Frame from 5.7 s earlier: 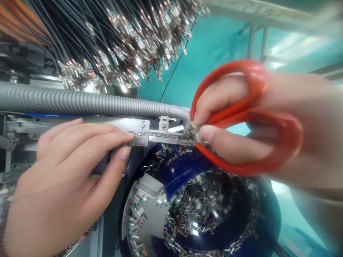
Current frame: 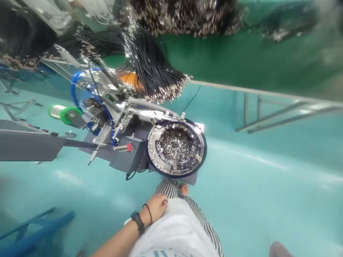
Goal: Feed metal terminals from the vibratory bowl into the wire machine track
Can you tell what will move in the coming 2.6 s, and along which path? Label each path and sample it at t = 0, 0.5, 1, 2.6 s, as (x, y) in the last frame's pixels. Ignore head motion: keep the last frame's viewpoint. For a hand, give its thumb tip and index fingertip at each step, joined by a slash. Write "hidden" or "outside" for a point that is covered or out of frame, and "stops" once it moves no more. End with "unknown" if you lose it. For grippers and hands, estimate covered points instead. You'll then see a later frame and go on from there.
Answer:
red-handled scissors: hidden hidden (257, 135) (165, 108)
left hand: (167, 203)/(169, 204) (182, 188)/(184, 189) (212, 186)/(215, 188) (206, 122)/(202, 122)

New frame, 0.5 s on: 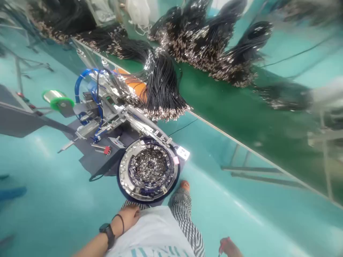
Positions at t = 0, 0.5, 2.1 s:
red-handled scissors: hidden (230, 191) (156, 130)
left hand: (136, 217)/(138, 218) (166, 228)/(169, 231) (186, 159)/(184, 158)

